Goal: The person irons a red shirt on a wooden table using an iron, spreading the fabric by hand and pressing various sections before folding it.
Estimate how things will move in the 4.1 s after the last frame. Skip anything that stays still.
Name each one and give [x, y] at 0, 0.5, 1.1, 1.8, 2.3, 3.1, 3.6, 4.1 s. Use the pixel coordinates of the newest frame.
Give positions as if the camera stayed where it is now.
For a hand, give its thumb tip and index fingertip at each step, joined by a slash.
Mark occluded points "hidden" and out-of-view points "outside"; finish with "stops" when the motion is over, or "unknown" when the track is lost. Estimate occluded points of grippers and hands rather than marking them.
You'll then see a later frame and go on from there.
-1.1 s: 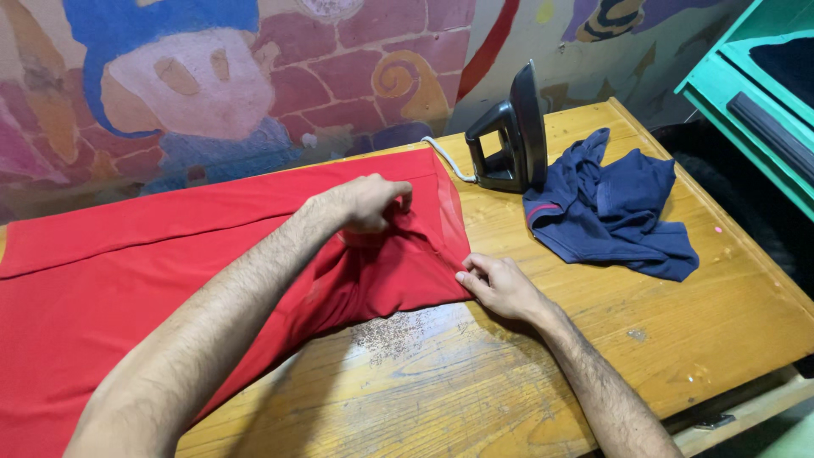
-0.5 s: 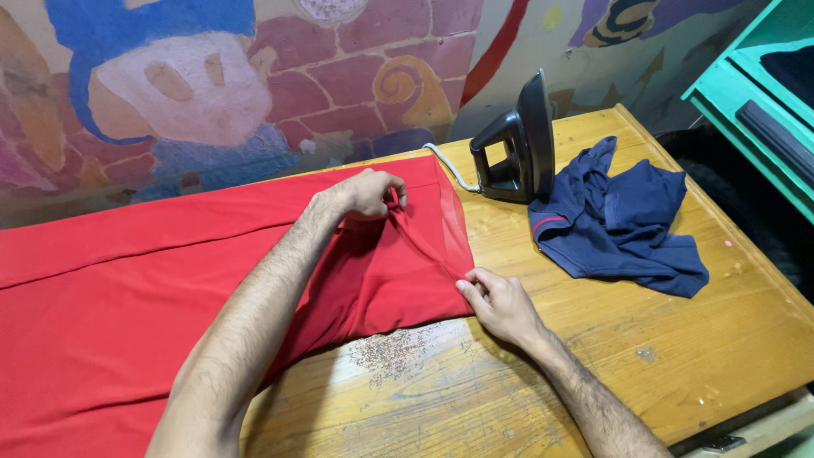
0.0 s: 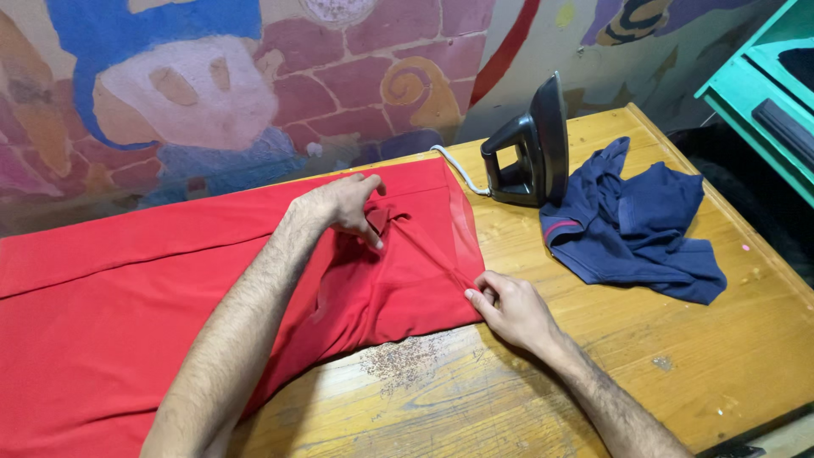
red shirt: [223, 288] [229, 282] [229, 283] [229, 287] [218, 297] [182, 293] [184, 272] [207, 261]
left hand: [375, 248]/[377, 190] [377, 173]/[383, 177] [390, 168]/[383, 175] [370, 202]/[359, 183] [213, 326]/[201, 317] outside outside outside
right hand: [468, 291]/[478, 291] [459, 276]/[475, 281] [458, 277]/[472, 280] [453, 281]/[471, 270] [304, 366]/[296, 337] [120, 454]/[117, 440] [76, 369]/[89, 352] [91, 314]/[108, 305]

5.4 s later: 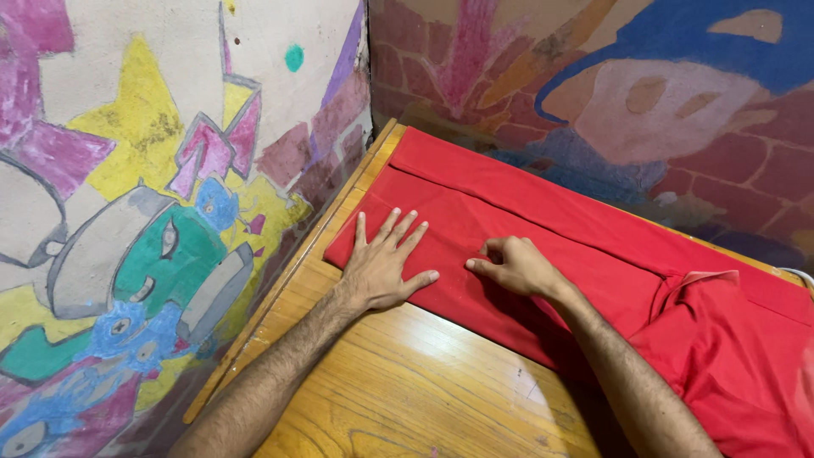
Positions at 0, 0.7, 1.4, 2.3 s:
red shirt: [566, 265] [571, 265] [576, 270] [594, 304]
left hand: [436, 278]/[420, 222] [437, 283]/[417, 218] [497, 316]/[485, 258] [529, 337]/[525, 275]
right hand: [471, 260]/[488, 260] [495, 273]/[520, 269] [530, 302]/[553, 304] [652, 338]/[667, 326]

